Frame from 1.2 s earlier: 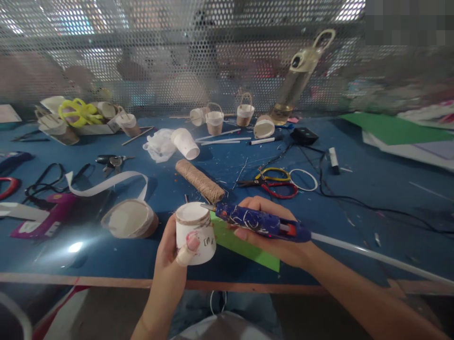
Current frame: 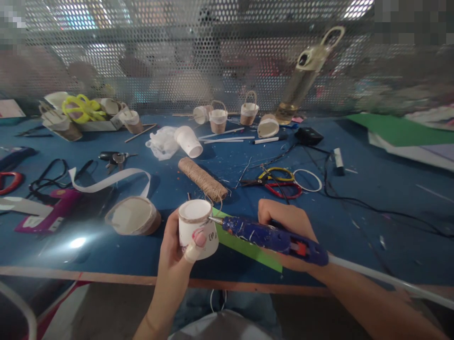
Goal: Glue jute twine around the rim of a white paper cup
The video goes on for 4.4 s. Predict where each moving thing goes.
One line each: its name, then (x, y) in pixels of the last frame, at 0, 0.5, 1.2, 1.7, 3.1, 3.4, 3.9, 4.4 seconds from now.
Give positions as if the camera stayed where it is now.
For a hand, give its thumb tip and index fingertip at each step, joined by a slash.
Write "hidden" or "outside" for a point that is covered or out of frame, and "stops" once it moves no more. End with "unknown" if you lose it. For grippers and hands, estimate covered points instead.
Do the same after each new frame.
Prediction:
white printed paper cup: (198, 230) (197, 229) (197, 233) (210, 243) (210, 240) (211, 241) (213, 243) (215, 242)
blue hot glue gun: (272, 239) (272, 243) (268, 226) (264, 215) (271, 212) (267, 211) (264, 212) (264, 213)
left hand: (203, 227)/(193, 207) (203, 228)/(191, 209) (193, 227)/(197, 209) (209, 238)/(212, 214) (211, 234)/(212, 214) (212, 234)/(214, 214) (214, 238)/(217, 218) (218, 238)/(218, 213)
right hand: (256, 237)/(275, 236) (261, 240)/(276, 238) (256, 227)/(276, 230) (238, 226)/(251, 222) (237, 231)/(250, 221) (235, 229)/(248, 220) stops

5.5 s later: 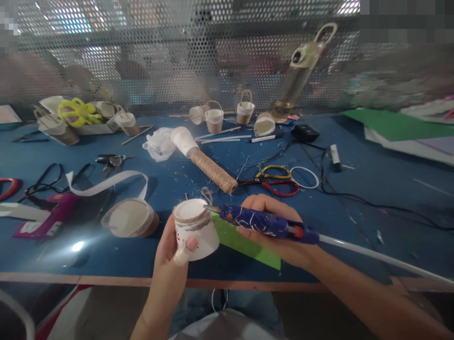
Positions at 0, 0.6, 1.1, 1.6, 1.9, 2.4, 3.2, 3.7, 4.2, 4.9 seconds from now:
white printed paper cup: (196, 230) (194, 230) (197, 228) (197, 228) (197, 229) (200, 234) (207, 235) (207, 236) (211, 240) (215, 240)
blue hot glue gun: (267, 224) (271, 230) (272, 233) (272, 239) (272, 232) (274, 211) (273, 214) (263, 204) (261, 203) (255, 201)
left hand: (196, 228)/(192, 207) (191, 230)/(189, 206) (198, 229)/(189, 203) (200, 230)/(189, 207) (197, 230)/(189, 205) (196, 233)/(196, 211) (207, 233)/(204, 211) (206, 232)/(205, 212) (210, 238)/(211, 212) (226, 249)/(213, 217)
right hand: (238, 231)/(257, 230) (251, 229)/(269, 231) (254, 232)/(274, 231) (256, 236)/(275, 236) (255, 229)/(274, 231) (254, 221)/(271, 221) (239, 226)/(257, 219) (234, 223)/(242, 214) (231, 227)/(240, 216) (228, 223)/(236, 214)

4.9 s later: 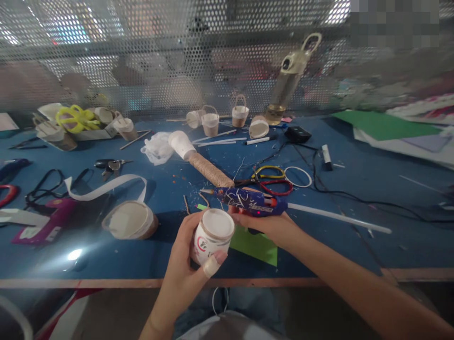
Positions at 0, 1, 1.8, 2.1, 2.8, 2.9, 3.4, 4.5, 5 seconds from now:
white printed paper cup: (213, 238) (211, 223) (201, 226) (203, 226) (198, 228) (196, 228) (195, 227) (196, 230) (211, 238)
blue hot glue gun: (250, 200) (254, 201) (259, 213) (256, 203) (272, 230) (270, 231) (271, 233) (274, 215) (263, 214)
left hand: (224, 247)/(211, 216) (201, 226)/(199, 208) (211, 230)/(195, 209) (212, 232)/(197, 211) (206, 233)/(193, 210) (204, 234)/(192, 210) (203, 233)/(187, 210) (200, 237)/(190, 210) (218, 246)/(209, 217)
right hand: (225, 222)/(233, 213) (225, 217)/(238, 210) (232, 222)/(244, 220) (230, 211)/(241, 207) (248, 238)/(259, 236) (251, 240)/(261, 236) (252, 230)/(267, 229) (254, 218)/(271, 221) (238, 225)/(250, 220)

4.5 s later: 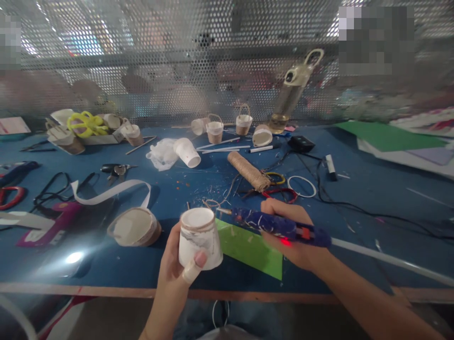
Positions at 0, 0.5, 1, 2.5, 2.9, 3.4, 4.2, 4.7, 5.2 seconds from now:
white printed paper cup: (199, 239) (215, 249) (211, 241) (216, 247) (217, 247) (205, 242) (201, 241) stops
blue hot glue gun: (279, 227) (268, 226) (286, 224) (259, 218) (259, 220) (292, 223) (270, 230) (274, 235) (276, 237)
left hand: (204, 246)/(194, 218) (222, 257)/(213, 225) (219, 247)/(205, 222) (220, 253)/(214, 223) (226, 256)/(214, 223) (203, 244)/(198, 219) (196, 243)/(190, 215) (199, 243)/(190, 218) (198, 242)/(188, 215)
right hand: (258, 229)/(276, 232) (243, 236)/(255, 231) (249, 244)/(268, 230) (231, 240)/(246, 224) (231, 242)/(245, 226) (258, 233)/(271, 232) (255, 235)/(273, 236) (258, 235)/(277, 237) (257, 233)/(279, 236)

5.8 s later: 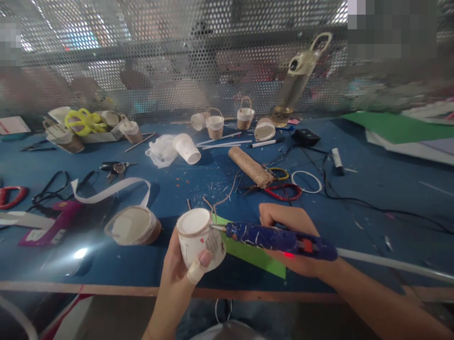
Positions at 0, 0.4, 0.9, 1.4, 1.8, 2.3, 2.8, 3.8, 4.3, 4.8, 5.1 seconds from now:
white printed paper cup: (201, 240) (201, 240) (210, 246) (214, 247) (211, 244) (214, 248) (215, 252) (211, 247) (212, 253) (203, 250) (201, 251)
blue hot glue gun: (278, 240) (278, 240) (283, 211) (274, 221) (282, 219) (275, 216) (270, 219) (264, 226) (264, 213) (279, 220) (278, 231)
left hand: (209, 245)/(198, 215) (208, 244)/(198, 215) (215, 255)/(207, 222) (223, 255)/(214, 223) (220, 248)/(210, 222) (222, 254)/(214, 224) (223, 259)/(216, 225) (220, 250)/(207, 223) (211, 250)/(206, 225) (192, 238)/(203, 220) (186, 234)/(200, 221)
right hand: (258, 235)/(281, 238) (258, 234)/(281, 237) (250, 217)/(265, 217) (241, 236)/(255, 227) (245, 240)/(258, 223) (241, 235)/(255, 222) (238, 234)/(250, 222) (237, 240)/(246, 230) (238, 222)/(245, 214) (243, 238)/(252, 225) (246, 236)/(263, 238)

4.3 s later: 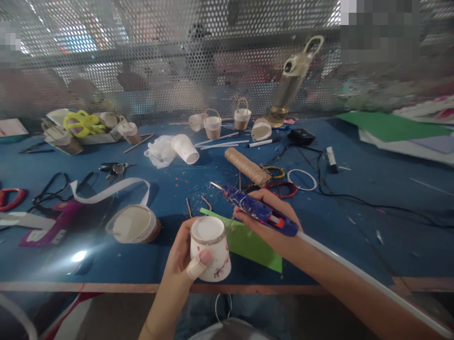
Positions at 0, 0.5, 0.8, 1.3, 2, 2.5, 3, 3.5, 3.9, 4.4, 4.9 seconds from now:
white printed paper cup: (211, 248) (202, 246) (200, 247) (195, 244) (197, 237) (198, 239) (195, 241) (196, 245) (206, 250) stops
blue hot glue gun: (260, 210) (274, 215) (273, 225) (268, 238) (271, 242) (273, 245) (270, 235) (275, 219) (260, 213) (266, 208) (260, 205)
left hand: (209, 245)/(204, 223) (191, 234)/(202, 218) (185, 230)/(199, 218) (176, 228)/(193, 216) (197, 234)/(190, 216) (195, 235)/(191, 214) (187, 234)/(195, 215) (184, 236)/(199, 220) (198, 242)/(209, 221) (196, 238)/(204, 217) (198, 238)/(206, 220)
right hand: (235, 218)/(242, 211) (240, 233)/(249, 221) (243, 231)/(258, 232) (248, 241)/(265, 239) (256, 235)/(272, 235) (259, 239)/(276, 238) (254, 235)/(275, 233) (250, 222)/(265, 225) (231, 229)/(241, 216) (235, 232)/(245, 221) (230, 234)/(241, 221)

